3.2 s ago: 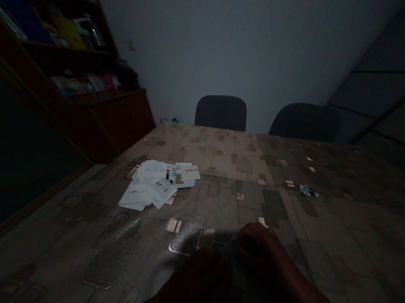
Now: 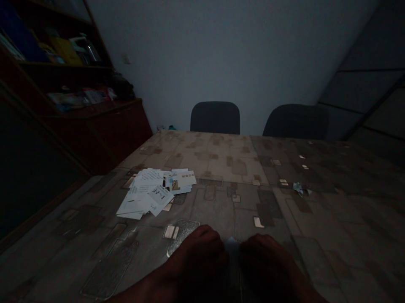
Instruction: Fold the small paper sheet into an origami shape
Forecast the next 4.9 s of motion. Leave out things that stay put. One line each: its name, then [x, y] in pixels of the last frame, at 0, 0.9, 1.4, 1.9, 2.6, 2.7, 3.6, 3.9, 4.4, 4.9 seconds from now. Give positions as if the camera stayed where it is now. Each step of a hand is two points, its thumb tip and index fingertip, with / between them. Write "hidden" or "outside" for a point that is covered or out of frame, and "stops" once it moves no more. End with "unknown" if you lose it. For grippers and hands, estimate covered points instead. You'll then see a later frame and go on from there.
small folded paper sheet: [232, 246] [230, 243] [224, 243] [227, 245] [229, 240] [229, 242] [230, 242] [229, 238] [230, 242] [228, 242]
left hand: [224, 256]/[218, 267] [218, 246]/[221, 254] [206, 239]/[212, 246] [210, 244]/[216, 251] [224, 236]/[228, 237] [220, 236]/[223, 242] [223, 235]/[221, 250] [213, 232]/[215, 239] [223, 236]/[224, 244] [214, 235]/[218, 242]
right hand: [240, 251]/[247, 270] [237, 246]/[240, 257] [260, 228]/[260, 238] [237, 238]/[241, 249] [242, 232]/[245, 244] [242, 234]/[243, 244] [238, 235]/[237, 246] [253, 229]/[249, 234] [238, 235]/[239, 244] [241, 231]/[243, 243]

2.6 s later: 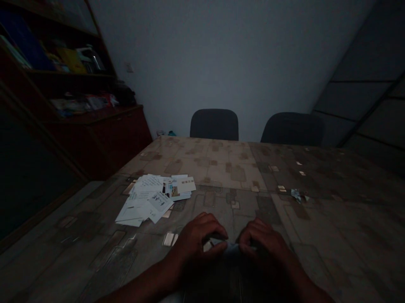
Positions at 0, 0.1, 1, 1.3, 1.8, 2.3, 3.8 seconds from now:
left hand: [223, 243]/[227, 244] [219, 243]/[222, 249] [222, 242]/[220, 258] [212, 239]/[215, 247] [222, 244]/[223, 251] [213, 242]/[218, 250] [224, 244]/[228, 235]
right hand: [242, 239]/[244, 252] [241, 241]/[242, 252] [238, 242]/[237, 253] [252, 236]/[248, 241] [237, 242]/[238, 252] [240, 238]/[242, 250] [240, 242]/[244, 253]

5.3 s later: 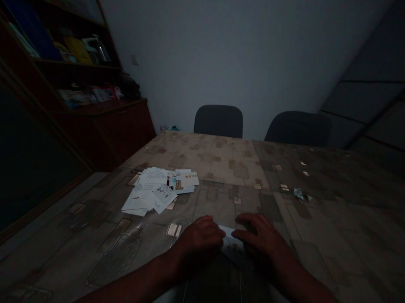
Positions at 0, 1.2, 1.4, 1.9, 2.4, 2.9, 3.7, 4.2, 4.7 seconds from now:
small folded paper sheet: [231, 242] [227, 238] [227, 238] [231, 242] [229, 246] [229, 247] [224, 249] [229, 244] [230, 244]
left hand: [219, 241]/[219, 250] [210, 250]/[214, 253] [213, 249]/[214, 251] [216, 250]/[216, 252] [212, 251]/[215, 253] [213, 250]/[214, 253] [199, 240]/[205, 246] [223, 263]/[220, 269] [224, 265]/[227, 264]
right hand: [250, 239]/[232, 234] [237, 242]/[244, 252] [236, 239]/[241, 246] [240, 248]/[249, 262] [241, 247]/[247, 257] [240, 245]/[247, 256] [239, 246]/[247, 255] [238, 245]/[244, 253] [250, 257]/[252, 263]

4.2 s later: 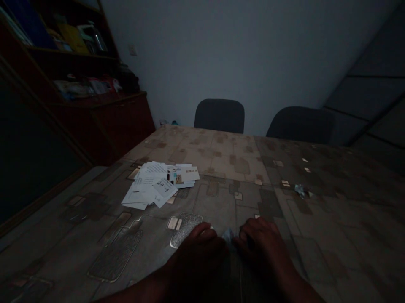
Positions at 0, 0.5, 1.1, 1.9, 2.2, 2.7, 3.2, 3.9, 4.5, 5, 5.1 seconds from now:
left hand: [223, 256]/[219, 262] [223, 258]/[227, 257] [220, 256]/[227, 255] [220, 256]/[226, 254] [220, 258]/[228, 253] [221, 258]/[230, 249] [222, 261]/[229, 254] stops
right hand: [238, 239]/[244, 247] [250, 251]/[251, 257] [251, 238]/[256, 252] [249, 246]/[250, 251] [249, 246]/[251, 252] [247, 244]/[250, 248] [236, 232]/[230, 231] [233, 231]/[233, 234] [269, 215]/[264, 216] [243, 255]/[238, 260] [244, 257]/[241, 263]

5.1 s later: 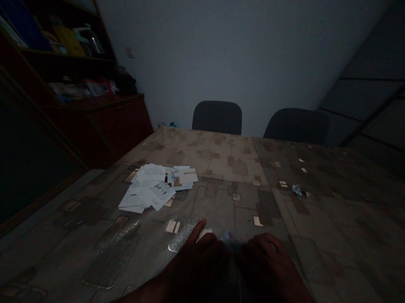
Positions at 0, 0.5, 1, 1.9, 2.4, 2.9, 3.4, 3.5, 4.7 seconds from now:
left hand: [223, 264]/[227, 257] [212, 260]/[216, 255] [214, 259]/[214, 258] [210, 253]/[214, 257] [204, 249]/[214, 247] [216, 245]/[217, 254] [216, 240]/[219, 246] stops
right hand: [243, 259]/[241, 265] [259, 259]/[245, 258] [249, 255]/[238, 258] [256, 255]/[243, 260] [255, 256]/[246, 259] [258, 242]/[250, 243] [267, 245]/[254, 227] [271, 235]/[259, 219] [244, 233]/[241, 240]

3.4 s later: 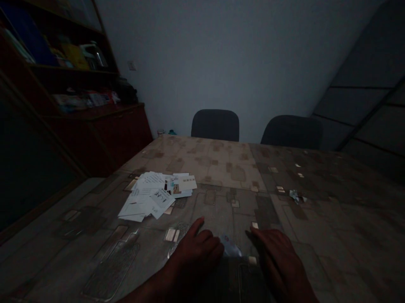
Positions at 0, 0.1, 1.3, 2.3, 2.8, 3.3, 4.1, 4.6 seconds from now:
small folded paper sheet: [230, 247] [231, 248] [230, 250] [226, 254] [227, 239] [223, 241] stops
left hand: [215, 248]/[218, 255] [215, 245]/[219, 252] [216, 245]/[217, 255] [217, 248]/[214, 255] [218, 235]/[220, 248] [218, 231]/[219, 242] [217, 233]/[220, 246] [219, 236]/[215, 249]
right hand: [266, 252]/[252, 233] [270, 241]/[257, 225] [243, 240]/[240, 248] [241, 240]/[234, 243] [239, 236]/[238, 244] [235, 243]/[232, 231] [238, 240]/[234, 241] [238, 239]/[232, 231]

